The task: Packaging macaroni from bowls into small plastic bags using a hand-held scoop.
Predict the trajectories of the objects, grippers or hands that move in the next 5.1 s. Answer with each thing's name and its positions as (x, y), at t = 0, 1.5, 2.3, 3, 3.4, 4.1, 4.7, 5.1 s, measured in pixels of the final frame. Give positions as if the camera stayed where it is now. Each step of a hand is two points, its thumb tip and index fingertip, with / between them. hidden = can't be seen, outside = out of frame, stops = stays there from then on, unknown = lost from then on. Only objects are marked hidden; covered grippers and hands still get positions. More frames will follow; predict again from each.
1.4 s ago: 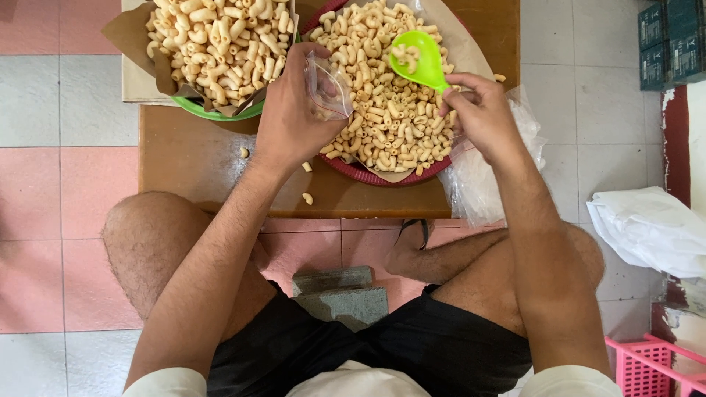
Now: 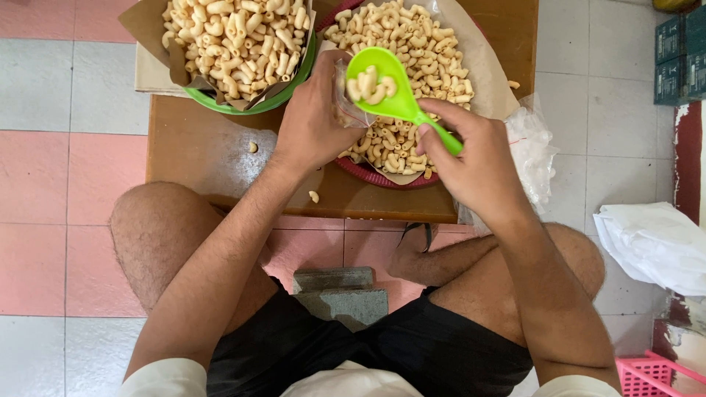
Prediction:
green plastic scoop: (393, 96) (438, 81) (438, 78) stops
small clear zip bag: (349, 99) (348, 87) (419, 72) (405, 83) (390, 102) (393, 102) (391, 105) (386, 114)
left hand: (366, 126)/(349, 67) (338, 85)/(334, 23) (386, 128)/(391, 109) (393, 114)/(387, 77) (381, 94)/(373, 81) (376, 83)/(375, 77) (375, 85)/(375, 82) (377, 89)/(374, 88)
right hand: (420, 130)/(415, 100) (448, 110)/(459, 99) (398, 110)/(422, 66) (400, 112)/(396, 84) (405, 97)/(403, 76) (407, 93)/(407, 77) (396, 93)/(406, 74) (396, 89)/(397, 84)

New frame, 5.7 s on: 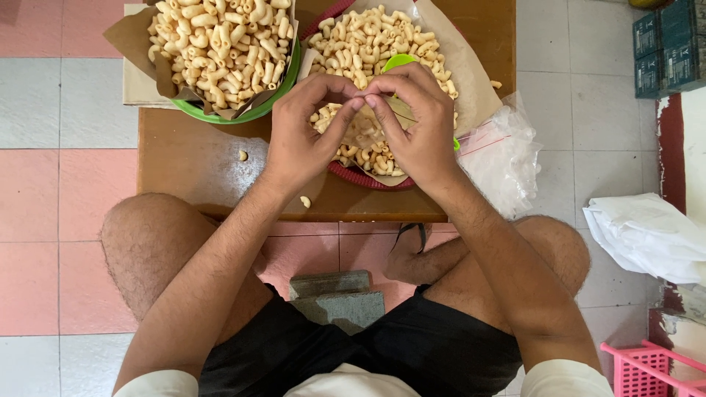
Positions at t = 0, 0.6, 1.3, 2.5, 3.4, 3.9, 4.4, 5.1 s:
small clear zip bag: (366, 124) (366, 115) (358, 105) (222, 165) (197, 174) (171, 159) (199, 168) (199, 168)
left hand: (362, 100)/(356, 96) (352, 93)/(347, 94) (337, 81)/(337, 80) (189, 172)/(187, 155) (194, 173)/(173, 147) (229, 186)/(214, 170) (333, 138)/(322, 122) (350, 144)/(348, 129)
right hand: (368, 93)/(368, 90) (375, 91)/(375, 86) (387, 78)/(393, 66) (243, 177)/(255, 136) (260, 183)/(254, 172) (360, 154)/(350, 145) (460, 157)/(484, 128) (523, 130)/(518, 119)

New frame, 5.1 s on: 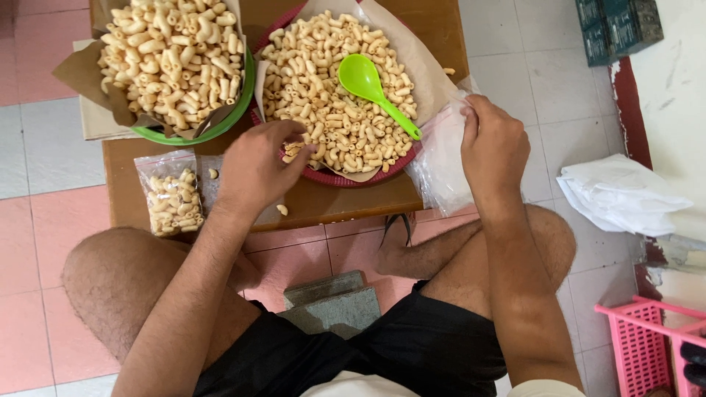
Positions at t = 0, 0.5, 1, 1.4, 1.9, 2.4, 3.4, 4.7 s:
green plastic scoop: (371, 88) (371, 88) (371, 88) (371, 88) (371, 88) (371, 88) (361, 84) (406, 57)
small clear zip bag: (452, 138) (317, 149) (312, 134) (289, 162) (293, 153) (294, 153) (292, 152) (273, 140)
left hand: (309, 150)/(305, 135) (303, 130)/(312, 122) (312, 145)/(295, 130) (317, 194)/(309, 112) (312, 185)/(300, 100) (322, 177)/(310, 133) (314, 179)/(302, 117) (304, 159)/(273, 108)
right hand: (472, 112)/(466, 102) (341, 132)/(331, 124) (326, 140)/(321, 138) (309, 163)/(309, 165) (320, 166)/(318, 169) (323, 163)/(319, 163) (372, 108)/(357, 91) (430, 94)/(426, 76)

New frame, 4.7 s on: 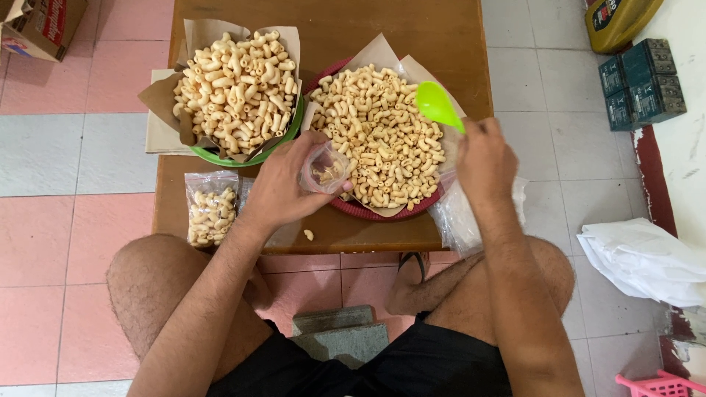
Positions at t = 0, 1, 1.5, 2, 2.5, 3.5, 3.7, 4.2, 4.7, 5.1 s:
green plastic scoop: (441, 108) (411, 135) (398, 138) (370, 172) (359, 149) (448, 133) (456, 125) (346, 141) (366, 137) (344, 165)
small clear zip bag: (324, 170) (329, 168) (334, 160) (342, 167) (335, 153) (311, 156) (314, 150) (276, 131) stops
left hand: (349, 190)/(328, 143) (335, 194)/(321, 144) (340, 185)/(321, 143) (353, 189)/(342, 144) (353, 172)/(334, 121) (341, 159)/(334, 127) (338, 151)/(326, 121) (301, 128)/(280, 102) stops
right hand: (463, 143)/(460, 128) (430, 159)/(427, 149) (422, 166)/(415, 152) (395, 191)/(388, 178) (395, 181)/(382, 157) (470, 163)/(467, 146) (476, 159)/(473, 140) (387, 172)/(368, 141) (397, 163)/(383, 138) (386, 179)/(365, 160)

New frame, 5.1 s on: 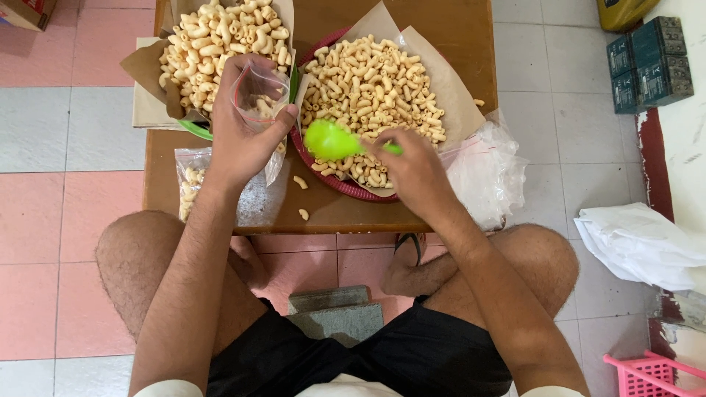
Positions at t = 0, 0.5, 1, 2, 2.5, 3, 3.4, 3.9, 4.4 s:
green plastic scoop: (340, 142) (356, 142) (401, 114) (427, 172) (424, 156) (429, 130) (443, 112) (427, 120) (423, 117)
small clear zip bag: (264, 106) (265, 104) (282, 112) (292, 117) (302, 121) (308, 122) (317, 130) stops
left hand: (292, 102)/(271, 72) (294, 106)/(273, 72) (310, 119)/(293, 85) (318, 119)/(306, 87) (329, 134)/(312, 94) (332, 138)/(317, 95) (330, 152)/(316, 104) stops
right hand: (383, 158)/(361, 138) (393, 163)/(373, 138) (445, 141)/(423, 113) (463, 172)/(451, 171) (458, 162)/(444, 156) (465, 144)/(450, 131) (460, 136)/(458, 128) (440, 140)/(436, 136) (449, 136)/(439, 129)

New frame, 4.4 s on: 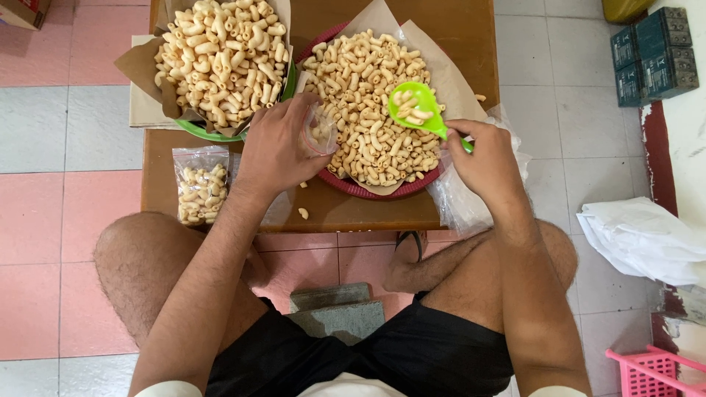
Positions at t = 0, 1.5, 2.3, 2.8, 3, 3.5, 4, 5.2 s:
green plastic scoop: (424, 114) (427, 61) (445, 104) (422, 112) (424, 113) (413, 110) (432, 97) (342, 96)
small clear zip bag: (320, 131) (320, 105) (292, 89) (316, 113) (319, 113) (321, 115) (306, 104) (221, 75)
left hand: (326, 155)/(319, 102) (342, 121)/(333, 74) (311, 97)/(308, 66) (322, 141)/(322, 80) (325, 139)/(319, 83) (328, 141)/(321, 86) (317, 132)/(311, 76) (238, 72)/(217, 27)
right hand: (450, 134)/(439, 126) (456, 93)/(458, 68) (464, 118)/(467, 105) (445, 124)/(438, 122) (448, 123)/(438, 122) (433, 123)/(424, 122) (459, 113)/(452, 106) (375, 120)/(356, 95)

